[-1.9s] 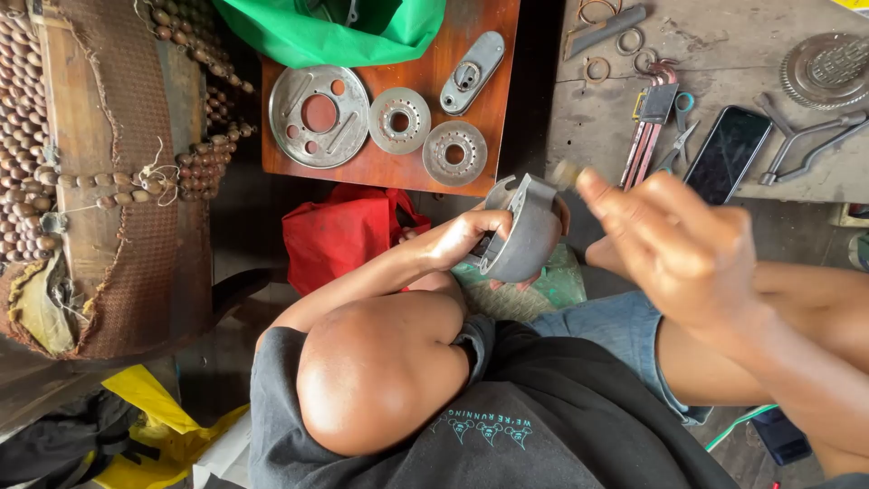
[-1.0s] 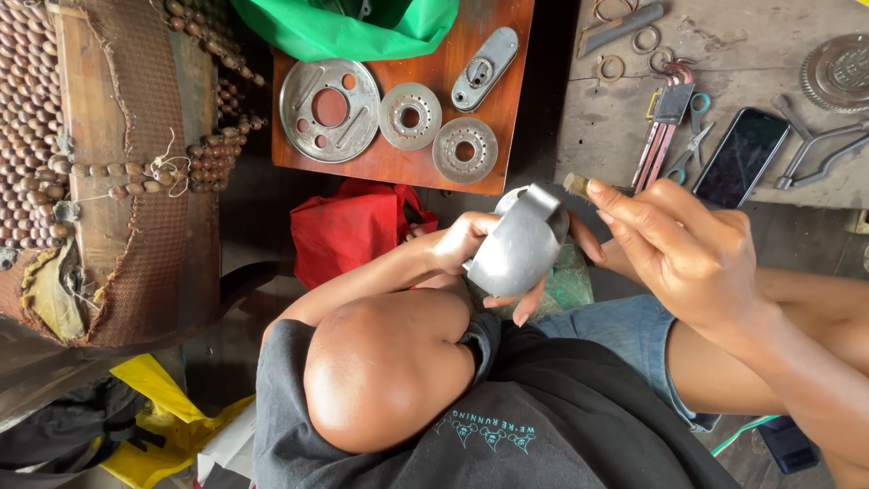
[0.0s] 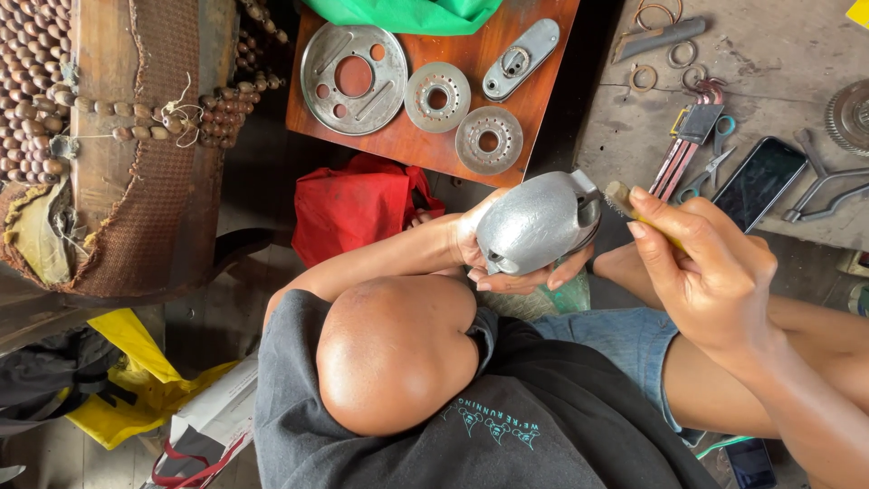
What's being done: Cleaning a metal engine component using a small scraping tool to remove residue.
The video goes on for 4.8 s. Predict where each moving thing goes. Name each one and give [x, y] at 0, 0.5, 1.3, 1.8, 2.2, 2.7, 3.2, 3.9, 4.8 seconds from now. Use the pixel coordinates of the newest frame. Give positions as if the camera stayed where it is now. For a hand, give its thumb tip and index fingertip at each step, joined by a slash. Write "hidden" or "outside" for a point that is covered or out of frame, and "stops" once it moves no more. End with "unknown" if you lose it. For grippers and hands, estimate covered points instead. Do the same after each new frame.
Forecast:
gray cast metal engine housing: [538, 224] [537, 224] [536, 219] [531, 219] [529, 221] [525, 197] [516, 198] [550, 229] [578, 246]
small yellow-handled wire brush: [621, 198] [616, 202] [614, 200] [608, 206] [606, 208] [579, 189] [543, 206] [564, 248] [606, 203]
left hand: [555, 193]/[550, 277] [556, 185]/[533, 279] [554, 200]/[526, 280] [474, 263]/[522, 284] [473, 266]/[521, 288] [541, 218]/[521, 261] [536, 202]/[517, 262] [504, 203]/[568, 292] [574, 238]/[613, 299]
right hand: [645, 219]/[644, 201] [639, 228]/[641, 201] [625, 231]/[637, 204] [613, 238]/[629, 209] [628, 244]/[632, 213] [610, 220]/[600, 198] [583, 235]/[559, 212] [607, 259]/[581, 251] [636, 232]/[615, 231]

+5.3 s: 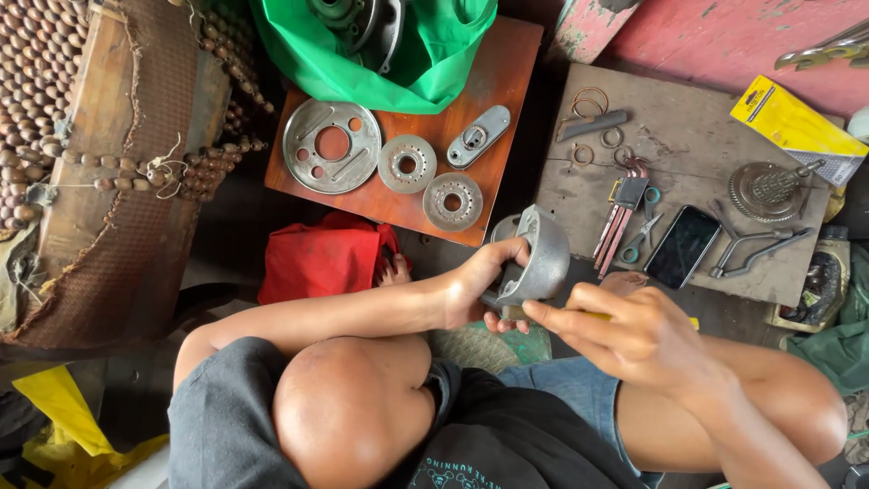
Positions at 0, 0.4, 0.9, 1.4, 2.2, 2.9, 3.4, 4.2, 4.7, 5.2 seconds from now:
gray cast metal engine housing: [534, 255] [541, 241] [525, 265] [511, 273] [508, 256] [513, 258] [520, 259] [521, 259] [515, 259] [515, 252]
small yellow-handled wire brush: [516, 312] [557, 293] [547, 289] [541, 280] [538, 255] [555, 230] [559, 225] [561, 230] [556, 234] [551, 240]
left hand: [529, 264]/[535, 312] [530, 246]/[526, 292] [518, 270]/[513, 281] [510, 276]/[487, 284] [508, 268]/[501, 266] [513, 268]/[503, 263] [522, 273]/[515, 268] [522, 272]/[516, 271] [518, 271]/[505, 264] [522, 262]/[511, 269]
right hand: [558, 321]/[530, 303] [560, 309]/[577, 289] [554, 299]/[567, 285] [550, 295]/[559, 280] [556, 269]/[557, 258] [576, 256]/[569, 238] [579, 251]/[569, 211] [581, 257]/[572, 219] [577, 259]/[571, 231] [570, 265]/[568, 234]

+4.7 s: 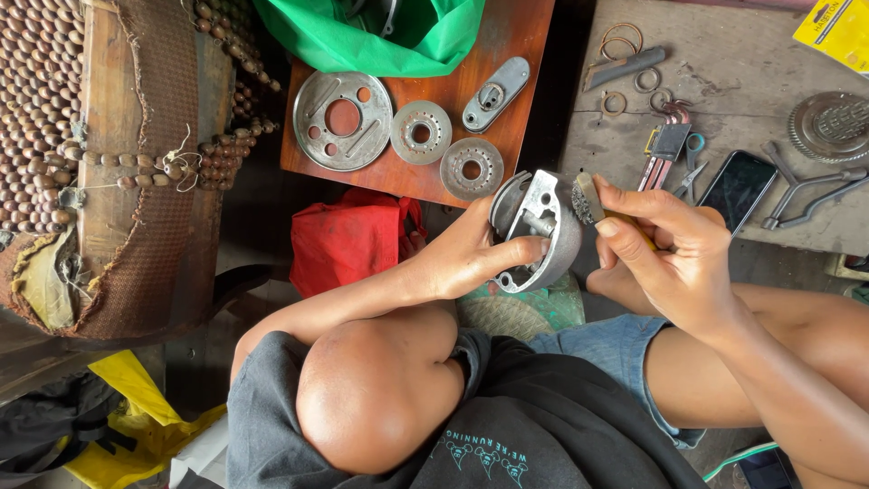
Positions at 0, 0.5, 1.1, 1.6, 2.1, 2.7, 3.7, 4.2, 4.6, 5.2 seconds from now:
small yellow-handled wire brush: [587, 200] [580, 206] [579, 211] [578, 207] [580, 201] [576, 207] [531, 278] [542, 265] [571, 230] [546, 264]
left hand: [544, 244]/[529, 237] [548, 234]/[537, 242] [559, 234]/[541, 259] [551, 223]/[539, 241] [554, 233]/[538, 256] [548, 216]/[533, 238] [542, 245]/[524, 251] [547, 235]/[536, 261] [549, 228]/[533, 270] [552, 229]/[529, 278]
right hand: [610, 226]/[604, 195] [603, 234]/[599, 199] [608, 234]/[593, 205] [617, 231]/[586, 205] [612, 223]/[590, 201] [608, 232]/[582, 203] [564, 288]/[551, 280] [567, 280]/[564, 261] [593, 254]/[586, 228] [572, 291]/[562, 266]

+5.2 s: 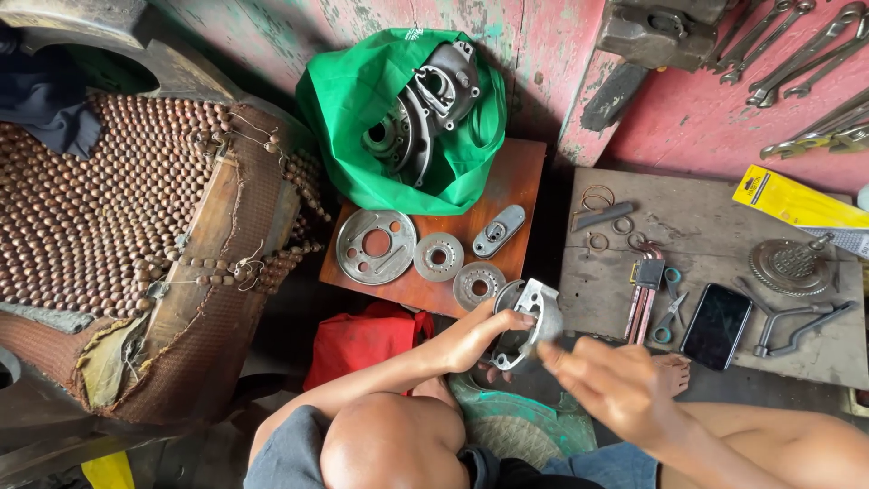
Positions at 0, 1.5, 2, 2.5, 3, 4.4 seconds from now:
small yellow-handled wire brush: [531, 346] [526, 336] [528, 331] [544, 307] [543, 311] [537, 319]
left hand: [534, 318]/[519, 358] [527, 309]/[514, 357] [524, 306]/[518, 359] [517, 294]/[517, 364] [515, 292]/[529, 360] [518, 299]/[513, 366]
right hand: [554, 371]/[542, 346] [556, 359]/[539, 339] [559, 356]/[540, 333] [571, 332]/[559, 306] [573, 334]/[560, 308] [571, 340]/[553, 317]

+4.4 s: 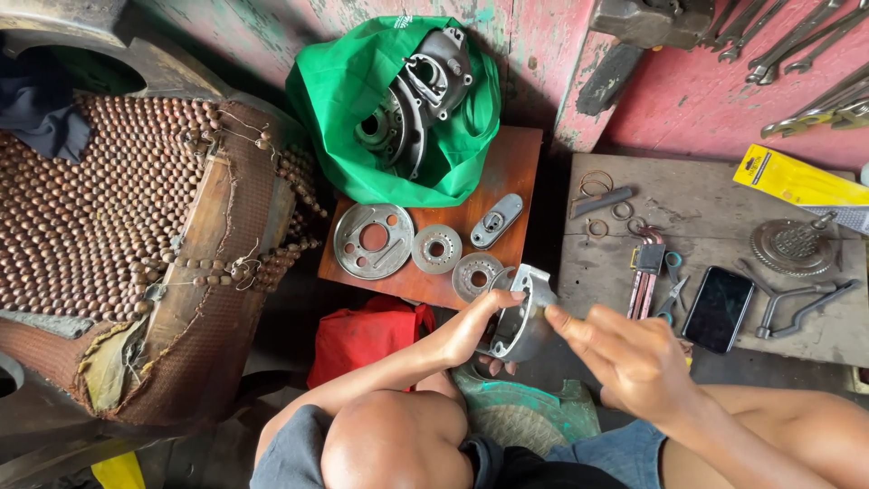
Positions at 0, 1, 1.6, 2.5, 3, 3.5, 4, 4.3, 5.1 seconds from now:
small yellow-handled wire brush: [538, 311] [509, 351] [544, 306] [515, 342] [514, 337] [537, 301] [522, 320] [538, 299] [535, 303]
right hand: [572, 331]/[554, 309] [553, 366]/[527, 352] [573, 328]/[556, 304] [548, 361]/[531, 341] [545, 354]/[532, 334] [567, 331]/[551, 302] [556, 345]/[539, 319] [572, 325]/[554, 300] [568, 328]/[549, 302]

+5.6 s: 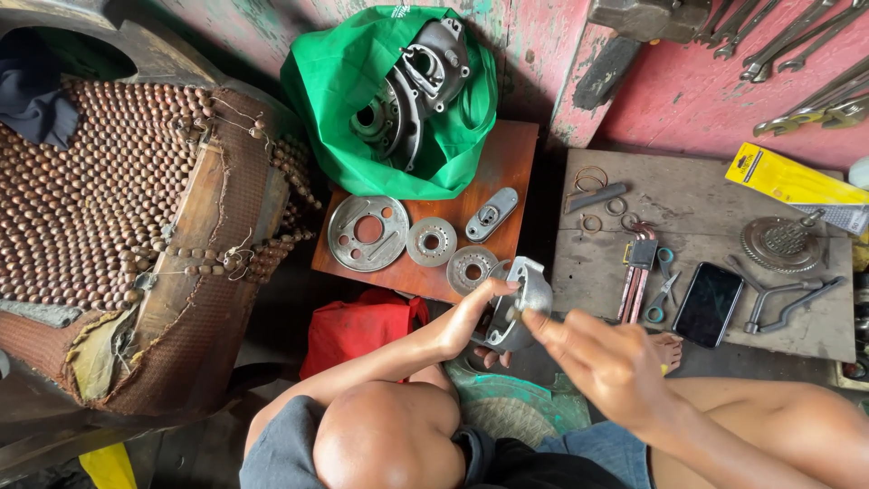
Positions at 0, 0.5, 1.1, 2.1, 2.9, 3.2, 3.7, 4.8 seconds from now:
small yellow-handled wire brush: [515, 314] [502, 338] [540, 294] [525, 334] [528, 331] [542, 303] [518, 348] [538, 311]
left hand: [513, 282]/[510, 353] [514, 283]/[513, 352] [510, 279]/[523, 345] [509, 299]/[511, 370] [493, 272]/[522, 360] [499, 283]/[521, 367] [502, 283]/[521, 366] [530, 296]/[524, 361]
right hand: [547, 338]/[532, 313] [534, 356]/[516, 335] [572, 318]/[556, 291] [550, 349]/[538, 329] [556, 342]/[530, 329] [567, 319]/[546, 302] [552, 351]/[522, 340] [567, 329]/[541, 314]

